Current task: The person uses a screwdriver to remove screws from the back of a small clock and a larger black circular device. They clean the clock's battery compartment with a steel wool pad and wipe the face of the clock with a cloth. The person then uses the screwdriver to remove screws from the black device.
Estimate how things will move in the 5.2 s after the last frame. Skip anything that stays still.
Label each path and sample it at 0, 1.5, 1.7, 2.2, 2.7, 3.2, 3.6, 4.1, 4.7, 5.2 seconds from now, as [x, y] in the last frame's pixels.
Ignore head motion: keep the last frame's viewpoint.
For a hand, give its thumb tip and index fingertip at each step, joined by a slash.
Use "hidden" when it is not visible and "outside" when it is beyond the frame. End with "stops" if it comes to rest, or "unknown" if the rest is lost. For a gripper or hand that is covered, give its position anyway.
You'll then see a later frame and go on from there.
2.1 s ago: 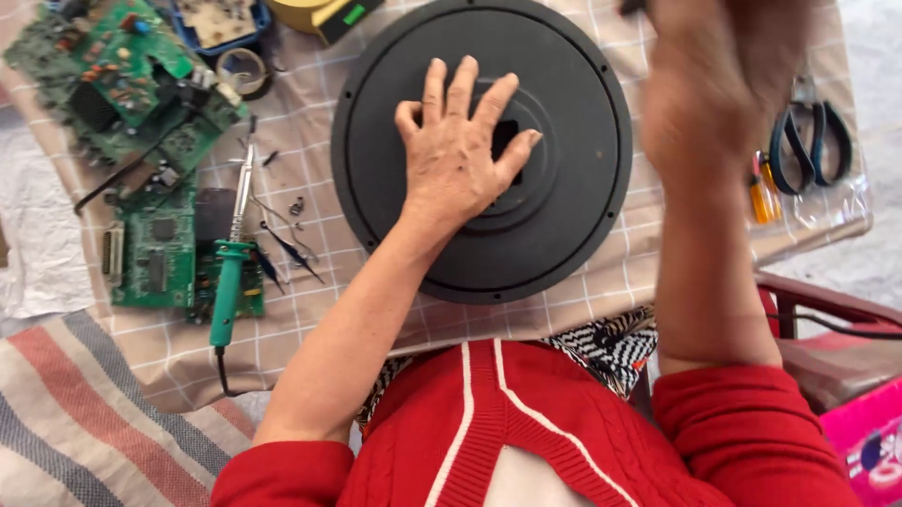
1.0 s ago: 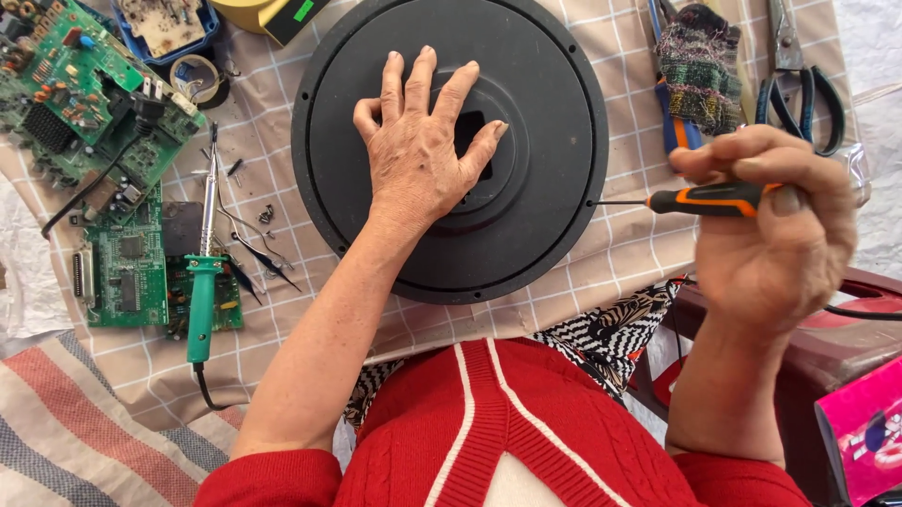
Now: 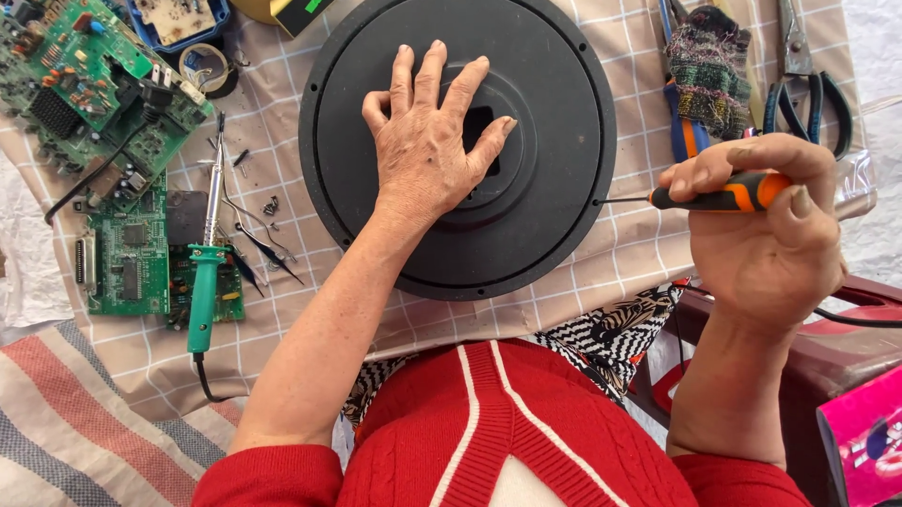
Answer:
orange and black screwdriver: [700, 196] [556, 345] [512, 368] [483, 376] [519, 314] [575, 365] [589, 346] [575, 329] [577, 336] [577, 328]
left hand: [507, 121]/[481, 65] [510, 115]/[478, 61] [510, 115]/[478, 62] [510, 114]/[473, 58] [442, 237]/[428, 217] [344, 260]/[332, 238] [285, 201]/[270, 180] [286, 211]/[280, 206] [336, 251]/[332, 240] [349, 248]/[345, 235]
right hand: [785, 194]/[750, 163] [631, 375]/[571, 331] [533, 409]/[501, 376] [494, 369]/[472, 367] [553, 294]/[519, 294] [666, 407]/[570, 349] [664, 350]/[592, 326] [679, 353]/[620, 323] [629, 347]/[580, 324] [630, 330]/[587, 310]

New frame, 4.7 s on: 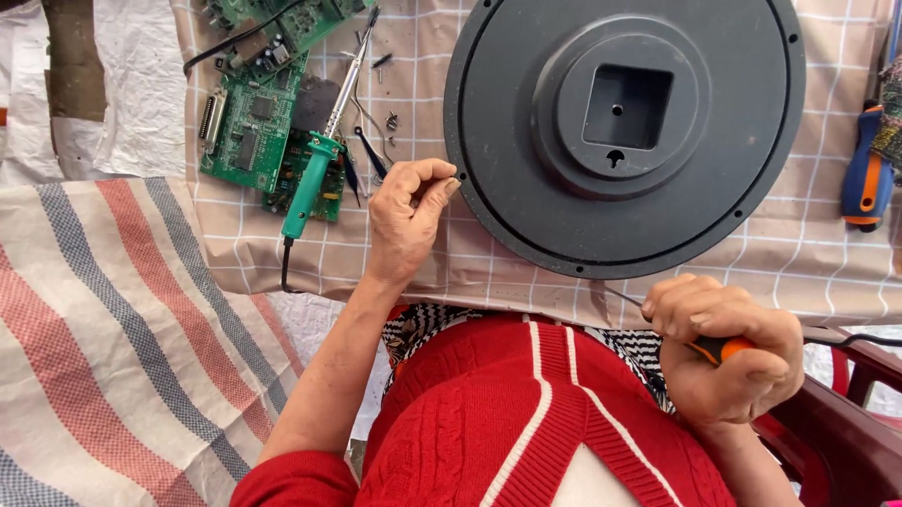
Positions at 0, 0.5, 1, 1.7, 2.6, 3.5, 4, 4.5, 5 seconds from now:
orange and black screwdriver: [700, 342] [704, 334] [705, 331] [705, 330] [715, 321] [602, 283] [637, 241] [696, 264] [695, 269]
small dark screw: hidden hidden hidden hidden hidden [460, 202] [477, 148] [496, 170] [600, 232]
left hand: [451, 183]/[451, 170] [462, 184]/[463, 169] [462, 187]/[463, 171] [461, 185]/[462, 169] [392, 124]/[388, 128] [456, 200]/[453, 204] [470, 144]/[471, 146] [489, 168]/[484, 164] [603, 232]/[593, 225]
right hand: [776, 371]/[700, 332] [782, 354]/[715, 320] [781, 347]/[715, 315] [775, 347]/[707, 316] [767, 329]/[713, 305] [571, 283]/[590, 261] [597, 231]/[617, 218] [650, 241]/[668, 238] [651, 244]/[666, 244]

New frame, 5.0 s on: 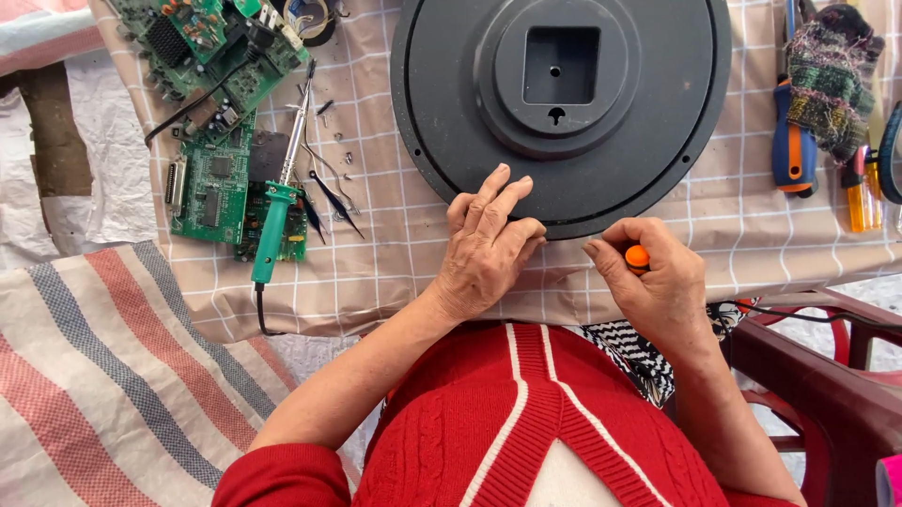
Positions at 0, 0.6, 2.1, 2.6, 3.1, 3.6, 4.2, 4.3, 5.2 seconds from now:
orange and black screwdriver: [636, 256] [632, 261] [625, 271] [627, 276] [591, 293] [675, 243] [700, 189] [698, 189] [729, 196]
small dark screw: hidden hidden hidden [361, 172] [559, 244] [631, 210] [680, 161] [680, 162] hidden
left hand: [547, 234]/[536, 230] [548, 235]/[540, 231] [347, 181]/[340, 173] [357, 176]/[360, 177] [550, 249]/[559, 253] [587, 257]/[592, 251] [522, 268]/[529, 259] [523, 267]/[530, 256] [503, 267]/[511, 258]
right hand: [592, 239]/[607, 237] [585, 243]/[600, 241] [581, 263]/[596, 258] [581, 264]/[591, 259] [566, 266]/[561, 250] [639, 218]/[631, 208] [691, 166]/[685, 156] [691, 166]/[685, 156] [697, 183]/[706, 159]

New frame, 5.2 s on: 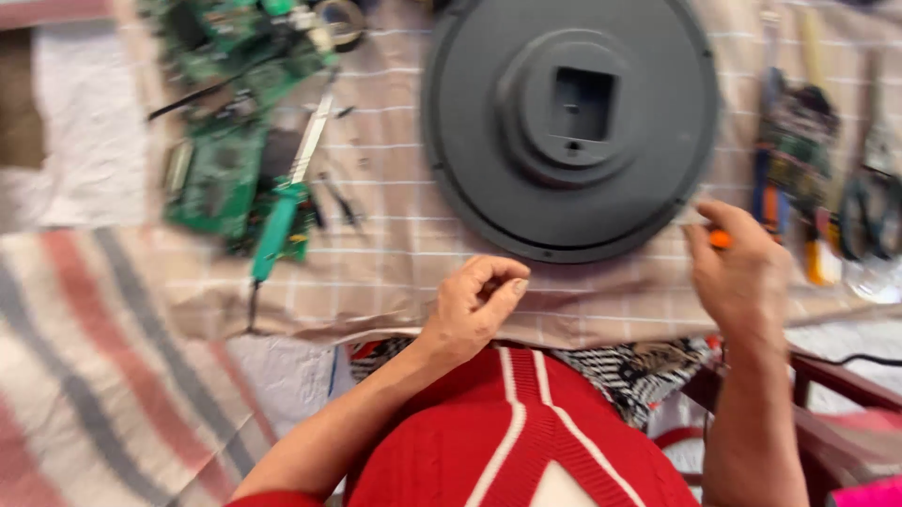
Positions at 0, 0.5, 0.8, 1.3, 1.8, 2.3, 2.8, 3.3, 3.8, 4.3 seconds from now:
orange and black screwdriver: [719, 239] [701, 254] [697, 254] [696, 256] [691, 260] [692, 258] [696, 257] [700, 253] [696, 254] [693, 259]
small dark screw: hidden hidden hidden [415, 85] [456, 16] [458, 14] hidden hidden hidden hidden
left hand: [519, 284]/[526, 277] [347, 175]/[347, 165] [359, 168]/[357, 169] [401, 94]/[402, 92] [453, 18]/[450, 12] [448, 18]/[449, 19] [365, 58]/[369, 48] [337, 156]/[333, 144] [353, 144]/[352, 146] outside
right hand: [692, 226]/[701, 205] [672, 241]/[683, 231] [669, 243]/[680, 233] [668, 242]/[680, 234] [666, 244]/[679, 234] [667, 243]/[678, 233] [670, 241]/[682, 231] [670, 236]/[682, 229] [667, 240]/[680, 230] [666, 246]/[678, 235]

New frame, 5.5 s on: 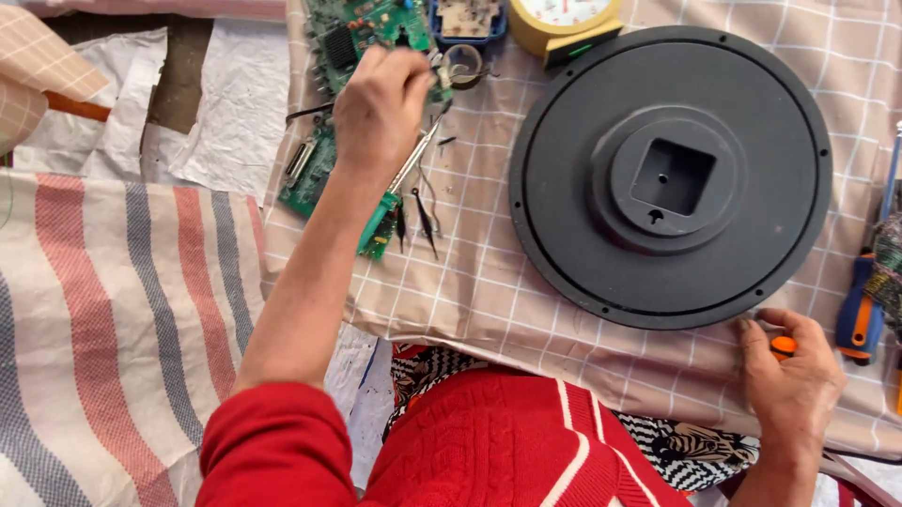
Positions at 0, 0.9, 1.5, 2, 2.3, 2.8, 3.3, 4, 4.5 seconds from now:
long black clock hand: [424, 221] [421, 211] [442, 217] stops
left hand: [426, 78]/[426, 69] [436, 238]/[432, 223] [413, 245]/[414, 231] [414, 254]/[410, 236] [420, 255]/[419, 226] [412, 250]/[404, 223] [419, 238]/[407, 209] [437, 242]/[437, 230] [441, 219]/[434, 207]

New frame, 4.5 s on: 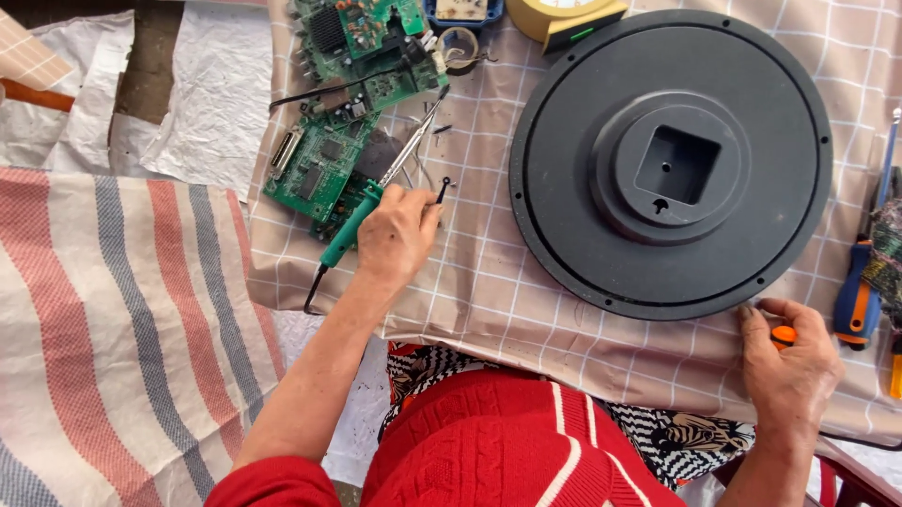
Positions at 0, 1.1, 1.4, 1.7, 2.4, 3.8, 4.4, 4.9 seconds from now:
orange and black screwdriver: [782, 335] [783, 332] [782, 330] [783, 332] [817, 425] [707, 333] [691, 352] [672, 358]
left hand: [438, 211]/[430, 198] [459, 191]/[451, 188] [456, 188]/[461, 186] [474, 206]/[475, 198] [577, 270]/[573, 243] [631, 338]/[626, 289] [672, 354]/[688, 319] [663, 362]/[683, 330]
right hand: [748, 310]/[766, 305] [750, 308]/[765, 302] [749, 306]/[764, 302] [747, 308]/[765, 303] outside/[855, 421] [810, 363]/[750, 328] [752, 401]/[718, 345] [720, 413]/[701, 351]

